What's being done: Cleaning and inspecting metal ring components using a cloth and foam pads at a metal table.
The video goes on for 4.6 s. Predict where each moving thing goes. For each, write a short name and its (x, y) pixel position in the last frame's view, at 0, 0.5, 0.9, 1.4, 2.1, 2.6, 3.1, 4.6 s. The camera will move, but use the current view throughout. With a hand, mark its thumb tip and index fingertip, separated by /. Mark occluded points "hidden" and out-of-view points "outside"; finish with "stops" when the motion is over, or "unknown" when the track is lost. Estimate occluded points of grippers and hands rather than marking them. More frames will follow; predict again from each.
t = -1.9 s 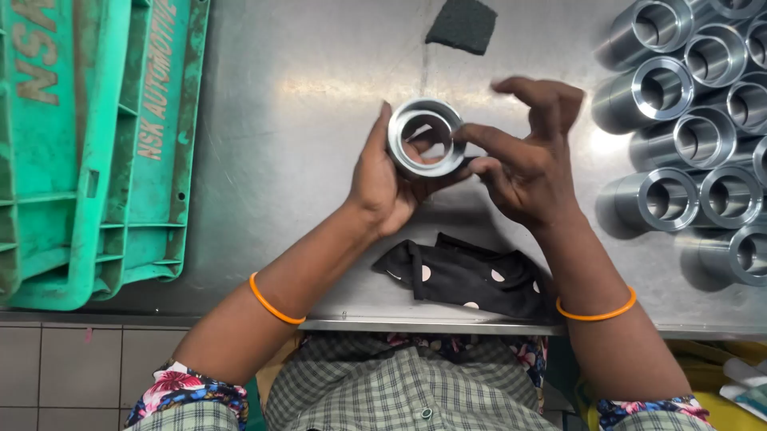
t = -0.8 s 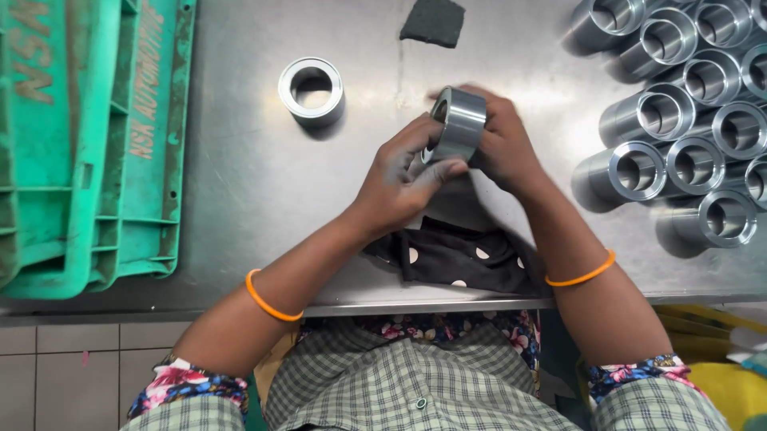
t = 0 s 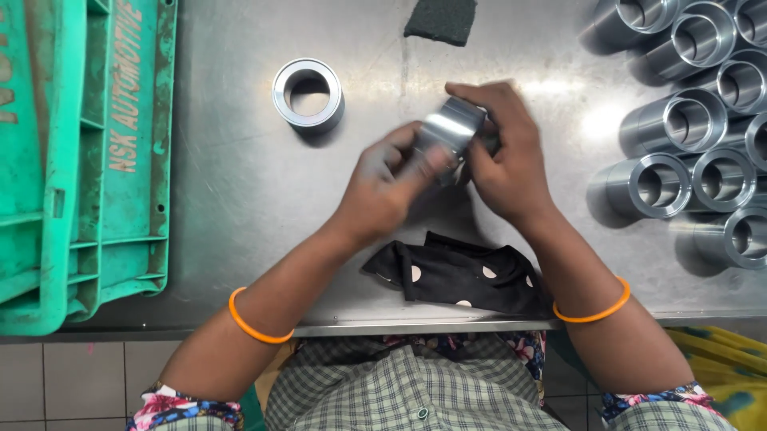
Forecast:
shiny steel ring: (449, 135) (411, 165) (389, 173) (318, 158) stops
shiny steel ring: (641, 10) (641, 10) (678, 21) (515, 137) (487, 143) (459, 126) (434, 160) (370, 112)
left hand: (441, 153)/(454, 141) (371, 104)/(438, 114) (423, 169)/(417, 133) (466, 157)/(435, 102) (492, 197)/(494, 166) (426, 112)/(457, 120) (407, 108)/(453, 99) (525, 191)/(528, 157)
right hand: (469, 135)/(454, 89) (445, 165)/(437, 126) (592, 59)/(642, 12) (531, 133)/(542, 93) (464, 144)/(457, 121) (467, 142)/(458, 126) (438, 196)/(428, 137) (498, 126)/(503, 84)

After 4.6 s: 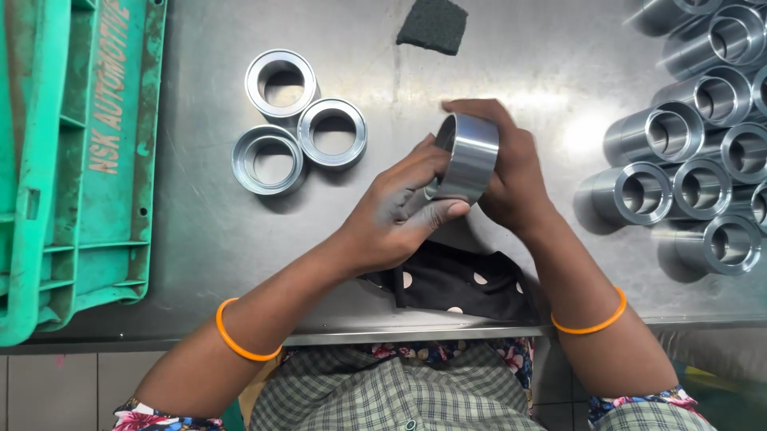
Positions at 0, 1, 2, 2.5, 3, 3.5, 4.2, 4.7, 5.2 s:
shiny steel ring: (465, 158) (471, 238) (470, 232) (470, 239) (470, 245) (467, 254) (452, 248) (475, 240) (469, 244)
dark green foam pad: hidden (463, 182) hidden hidden (465, 195) hidden hidden (490, 189) hidden
left hand: (467, 211)/(470, 178) (486, 273)/(474, 241) (468, 267)/(485, 229) (468, 261)/(480, 219) (464, 293)/(471, 262) (452, 290)/(477, 265) (450, 273)/(458, 222) (457, 277)/(494, 232) (460, 273)/(488, 214)
right hand: (445, 148)/(449, 109) (454, 163)/(420, 170) (447, 190)/(420, 165) (373, 280)/(366, 225) (445, 162)/(417, 152) (428, 209)/(405, 201) (396, 257)/(392, 213) (490, 130)/(464, 154) (469, 189)/(455, 175)

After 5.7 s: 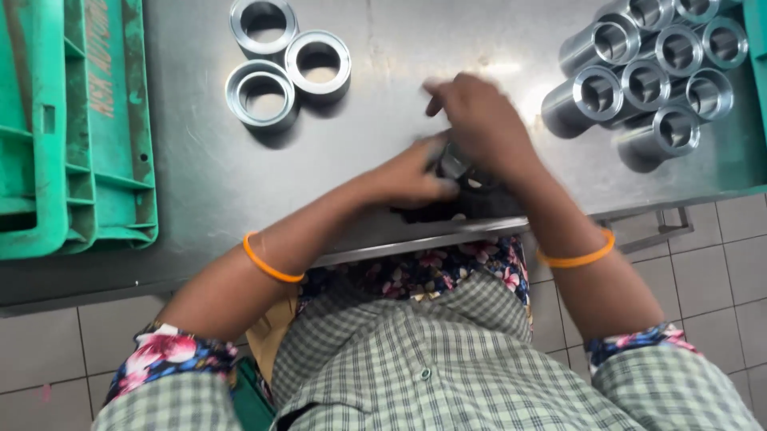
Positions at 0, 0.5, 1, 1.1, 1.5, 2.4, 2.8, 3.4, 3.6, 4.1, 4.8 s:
shiny steel ring: (453, 162) (458, 141) (441, 52) (444, 47) (438, 46) (438, 53) (426, 81) (452, 113) (446, 97) (472, 160) hidden
dark green foam pad: hidden hidden (504, 54) (504, 54) (504, 54) (504, 54) (504, 54) (504, 54) (504, 54) (479, 81) (449, 102)
left hand: (450, 190)/(464, 143) (451, 178)/(472, 133) (454, 91)/(459, 60) (452, 83)/(457, 59) (445, 82)/(449, 58) (448, 87)/(451, 63) (433, 153)/(439, 94) (449, 164)/(452, 104) (453, 143)/(449, 76) (468, 194)/(478, 149) (453, 189)/(464, 164)
right hand: (431, 106)/(431, 92) (437, 68)/(456, 85) (441, 52)/(415, 41) (430, 62)/(417, 27) (426, 54)/(416, 33) (430, 66)/(414, 54) (407, 43)/(408, 43) (401, 49)/(390, 58) (458, 21)/(461, 23) (475, 1)/(453, 25) (371, 193)/(342, 152)

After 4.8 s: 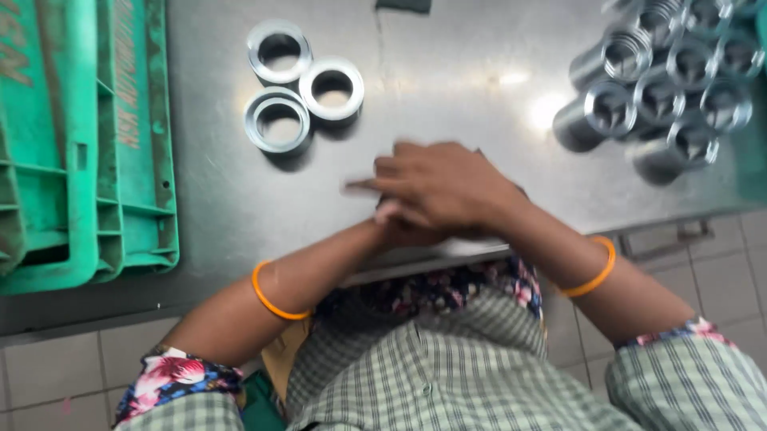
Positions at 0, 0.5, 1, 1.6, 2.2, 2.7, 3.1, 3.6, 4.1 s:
shiny steel ring: hidden hidden (479, 198) (456, 54) (450, 44) (414, 48) (400, 82) (413, 97) (435, 68)
shiny steel ring: outside outside outside outside outside outside outside outside (643, 19)
dark green foam pad: (453, 130) (423, 153) hidden hidden hidden hidden hidden (474, 123) (474, 123)
left hand: (462, 209)/(472, 184) (465, 227)/(476, 191) (476, 225)/(484, 181) (470, 104)/(467, 78) (457, 116)/(448, 89) (361, 57)/(410, 69) (341, 62)/(408, 78) (362, 71)/(427, 85) (464, 78)/(442, 60)
right hand: (382, 217)/(355, 178) (398, 168)/(381, 130) (431, 127)/(404, 119) (457, 95)/(443, 79) (434, 82)/(415, 73) (423, 81)/(417, 55) (422, 112)/(404, 72) outside/(457, 36) (603, 19)/(628, 19)

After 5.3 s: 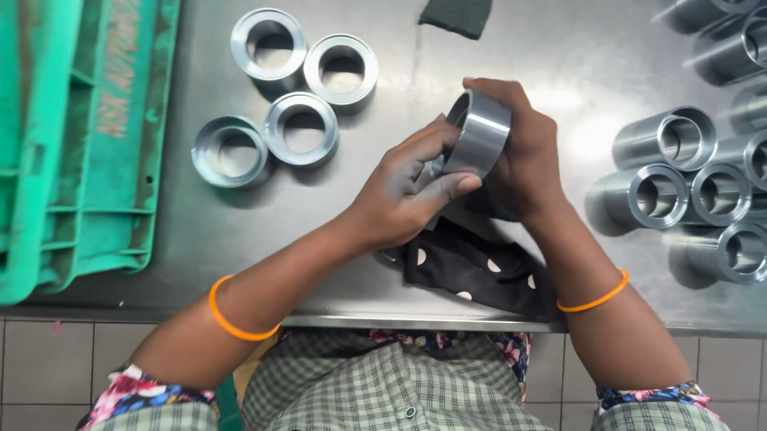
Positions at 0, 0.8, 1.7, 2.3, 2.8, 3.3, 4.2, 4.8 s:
shiny steel ring: (477, 134) (449, 113) (408, 127) (350, 144) stops
shiny steel ring: (679, 138) (679, 138) (679, 138) (488, 130) (480, 146) (483, 144) (434, 152) (424, 134)
left hand: (477, 185)/(478, 153) (435, 131)/(454, 125) (446, 145)/(430, 101) (472, 132)/(467, 103) (481, 195)/(477, 172) (488, 208)/(484, 173) (371, 91)/(451, 118) (438, 128)/(428, 100)
right hand: (462, 126)/(471, 89) (460, 135)/(445, 116) (566, 62)/(578, 78) (501, 132)/(488, 87) (461, 144)/(464, 102) (462, 150)/(464, 112) (416, 212)/(424, 137) (591, 153)/(629, 154)

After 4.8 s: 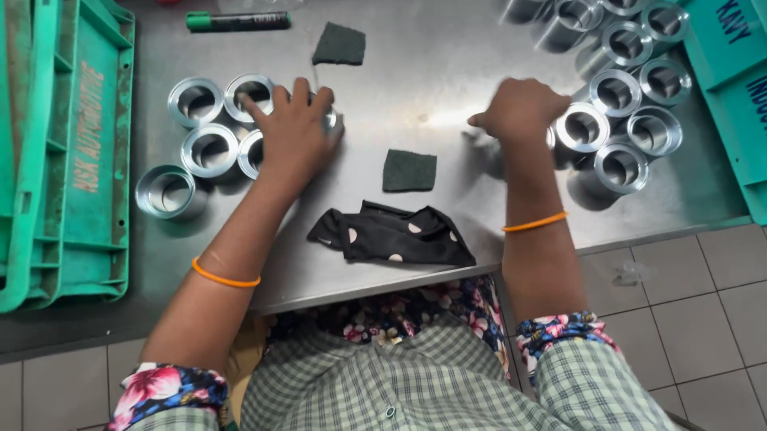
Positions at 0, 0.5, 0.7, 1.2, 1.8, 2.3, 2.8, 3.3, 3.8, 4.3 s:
shiny steel ring: (316, 122) (246, 94) stops
shiny steel ring: (536, 135) (373, 128) (364, 106) (356, 91) (352, 87) (328, 86) (289, 99) (324, 114) (265, 107) (265, 107)
shiny steel ring: (575, 12) (575, 12) (575, 12) (575, 12) (575, 12) (575, 12) (575, 12) (575, 12) (432, 73) (367, 118)
left hand: (339, 124)/(325, 105) (341, 117)/(353, 137) (372, 138)/(384, 133) (386, 160)/(381, 125) (390, 168)/(378, 137) (350, 125)/(366, 128) (281, 103)/(350, 98) (371, 143)/(350, 76) (367, 111)/(348, 86) (388, 165)/(377, 138)
right hand: (475, 118)/(505, 111) (390, 129)/(354, 99) (373, 116)/(356, 86) (366, 130)/(358, 105) (361, 125)/(358, 112) (373, 126)/(366, 99) (354, 132)/(343, 120) (480, 31)/outside (441, 83)/(436, 54) (380, 128)/(359, 98)

